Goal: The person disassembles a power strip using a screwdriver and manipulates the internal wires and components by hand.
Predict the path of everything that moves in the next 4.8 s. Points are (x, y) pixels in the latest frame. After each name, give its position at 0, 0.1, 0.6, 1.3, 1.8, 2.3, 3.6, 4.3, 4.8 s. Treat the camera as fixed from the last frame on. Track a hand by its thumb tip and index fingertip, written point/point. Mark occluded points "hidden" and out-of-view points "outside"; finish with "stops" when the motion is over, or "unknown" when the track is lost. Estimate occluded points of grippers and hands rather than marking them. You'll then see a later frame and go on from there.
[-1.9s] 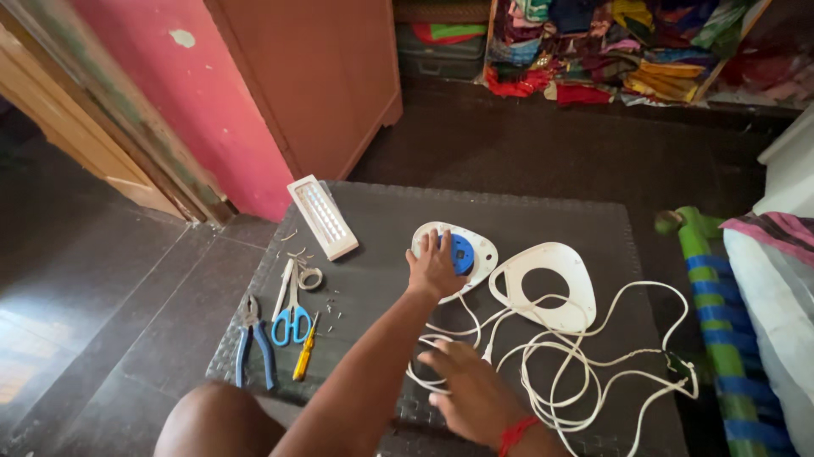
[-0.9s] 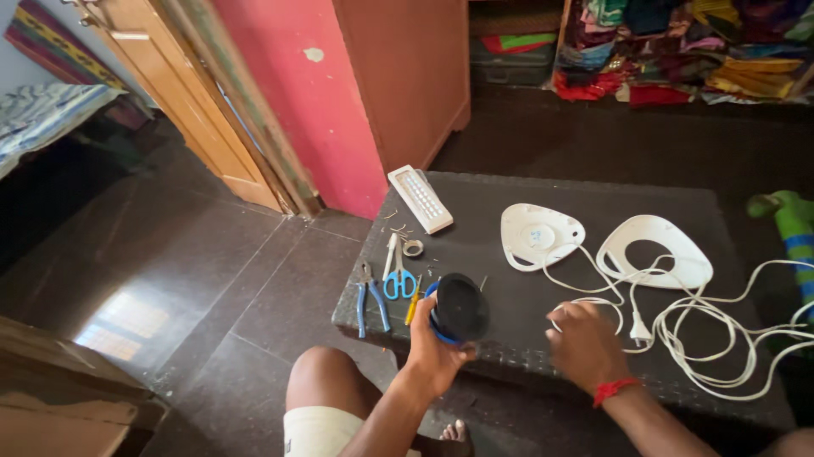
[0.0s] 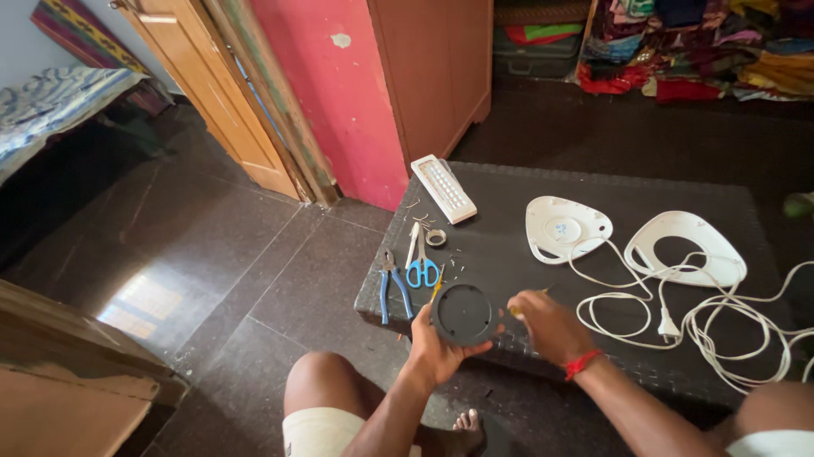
round blue and black socket unit: (463, 315) (472, 316) (512, 336) (553, 346) (556, 328) (563, 328) (569, 321) (571, 327) (570, 331)
long yellow screwdriver: (519, 308) (536, 293) (667, 308) (649, 315) (624, 307) (600, 292) (586, 275) (576, 278) (576, 286)
left hand: (434, 296)/(481, 296) (443, 301)/(491, 302) (480, 313)/(528, 319) (527, 310)/(550, 330) (559, 346)/(532, 299) (563, 362)/(535, 304) (574, 358)/(549, 304) (572, 360)/(547, 307) (563, 363)/(545, 308)
right hand: (525, 313)/(514, 307) (542, 295)/(534, 285) (708, 285)/(704, 276) (688, 294)/(669, 284) (641, 291)/(634, 280) (602, 287)/(606, 277) (577, 277)/(584, 265) (572, 266)/(573, 251) (574, 274)/(556, 258)

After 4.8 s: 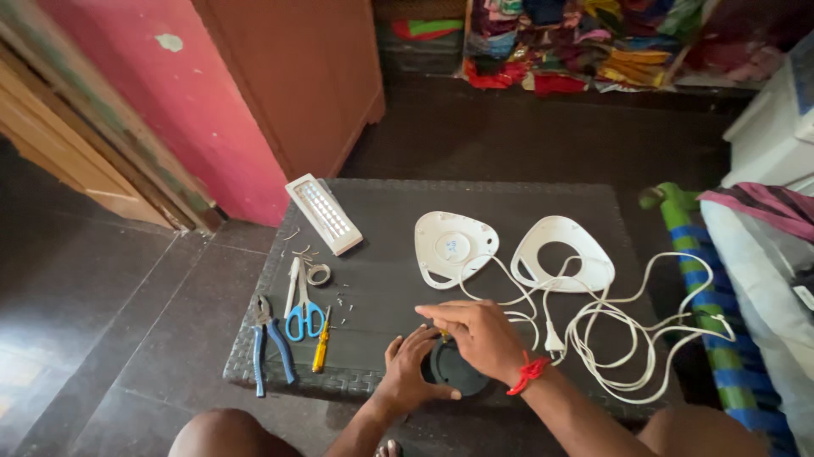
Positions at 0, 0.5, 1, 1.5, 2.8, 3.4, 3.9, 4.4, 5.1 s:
right hand: (441, 320)/(421, 305) (441, 319)/(432, 299) (431, 316)/(425, 306) (446, 313)/(429, 298) (437, 321)/(430, 309) (450, 314)/(432, 297) (448, 317)/(432, 302) (446, 317)/(433, 304) (452, 312)/(436, 294)

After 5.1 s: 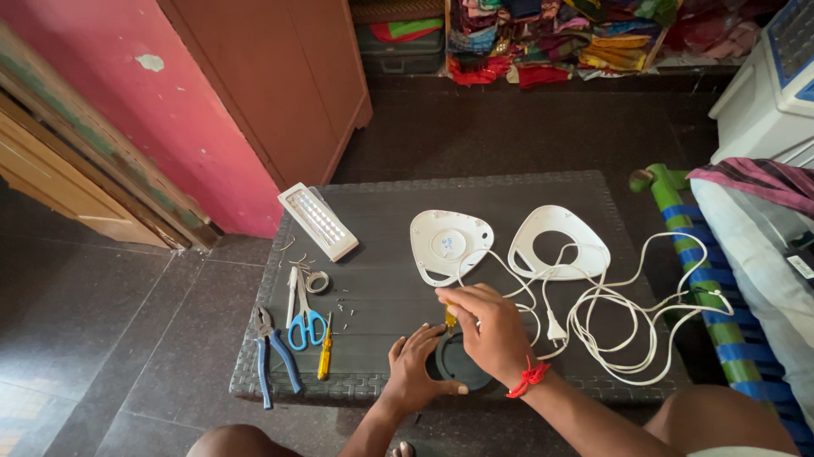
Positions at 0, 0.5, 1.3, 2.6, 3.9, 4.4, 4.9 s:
round blue and black socket unit: (462, 361) (463, 359) (464, 362) (481, 355) (459, 349) (457, 348) (466, 363)
long yellow screwdriver: (450, 317) (451, 319) hidden (542, 305) (497, 309) (484, 311) (486, 314)
left hand: (464, 397)/(441, 337) (465, 396)/(441, 336) (464, 396)/(440, 334) (466, 380)/(454, 334) (478, 384)/(425, 305) (485, 369)/(430, 319) (475, 360)/(435, 336)
right hand: (454, 307)/(438, 291) (453, 308)/(441, 292) (449, 311)/(437, 300) (567, 264)/(550, 259) (492, 298)/(494, 284) (470, 306)/(481, 292) (476, 307)/(488, 293)

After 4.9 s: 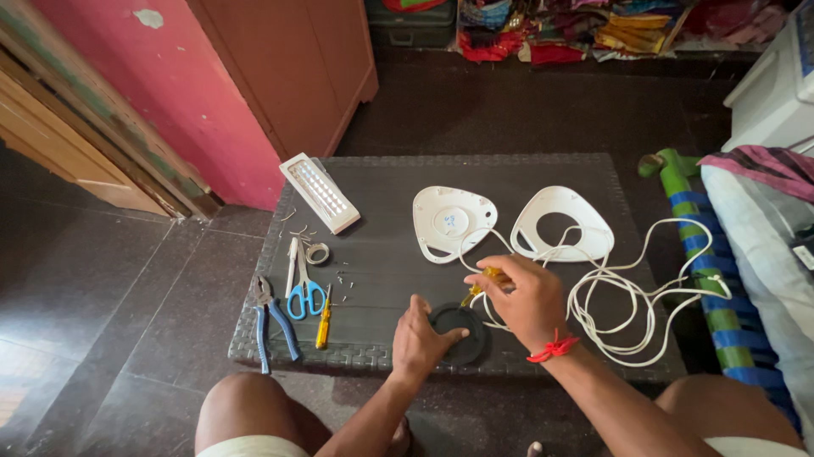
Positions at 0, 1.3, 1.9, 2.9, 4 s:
long yellow screwdriver: (480, 286) (459, 290) (456, 301) (455, 295) (451, 293)
left hand: (467, 333)/(428, 308) (459, 330)/(436, 306) (452, 325)/(423, 297) (463, 357)/(424, 299) (459, 357)/(431, 297)
right hand: (470, 278)/(483, 264) (452, 279)/(455, 262) (448, 289)/(441, 275) (432, 292)/(438, 274) (442, 276)/(440, 263)

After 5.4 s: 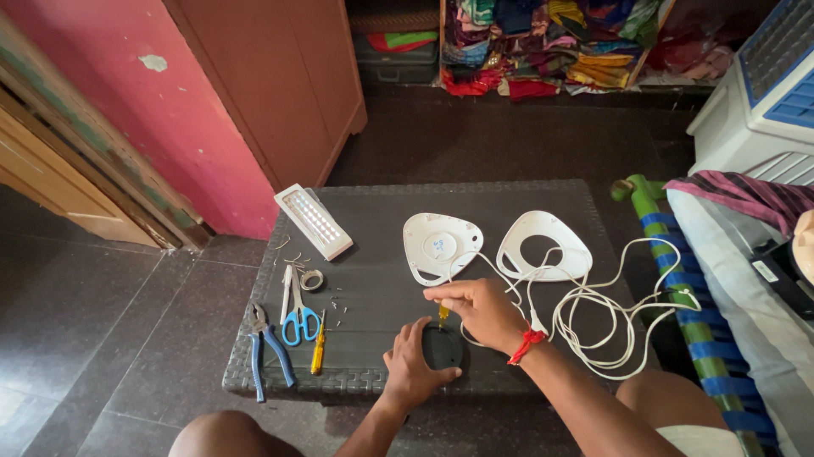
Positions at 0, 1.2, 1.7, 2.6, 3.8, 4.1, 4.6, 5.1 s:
right hand: (443, 299)/(428, 292) (438, 293)/(426, 284) (440, 288)/(426, 278) (436, 291)/(430, 281) (433, 292)/(426, 282) (444, 283)/(432, 272) (441, 284)/(430, 273) (436, 286)/(426, 276)

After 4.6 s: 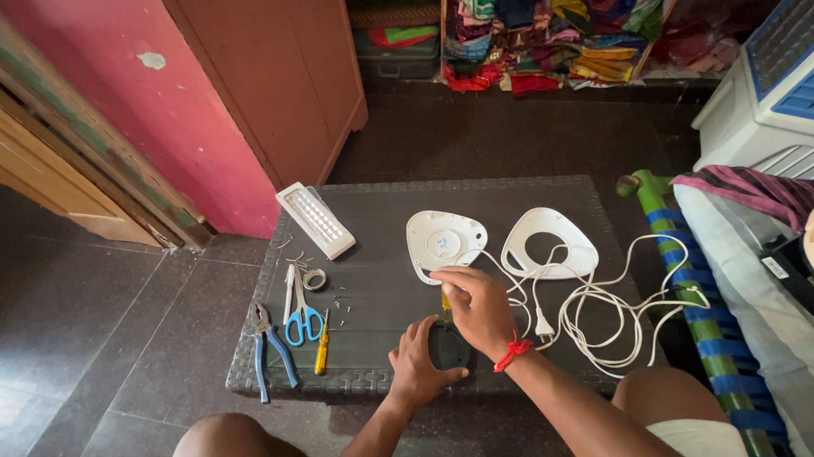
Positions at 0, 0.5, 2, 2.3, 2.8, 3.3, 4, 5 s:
round blue and black socket unit: (448, 347) (448, 348) (449, 347) (449, 347) (449, 348) (451, 348) (431, 325) (415, 325)
long yellow screwdriver: (446, 301) (445, 309) (446, 307) (446, 301) (444, 299) (450, 296) (471, 331) (431, 330)
left hand: (465, 375)/(434, 317) (464, 376)/(434, 318) (465, 377)/(435, 318) (465, 376)/(434, 317) (466, 376)/(435, 317) (464, 375)/(432, 314) (454, 341)/(410, 306) (391, 317)/(420, 314)
right hand: (445, 284)/(434, 272) (440, 286)/(430, 275) (438, 287)/(433, 279) (444, 283)/(433, 270) (446, 284)/(432, 273) (451, 275)/(439, 267) (448, 298)/(455, 301) (412, 355)/(412, 293)

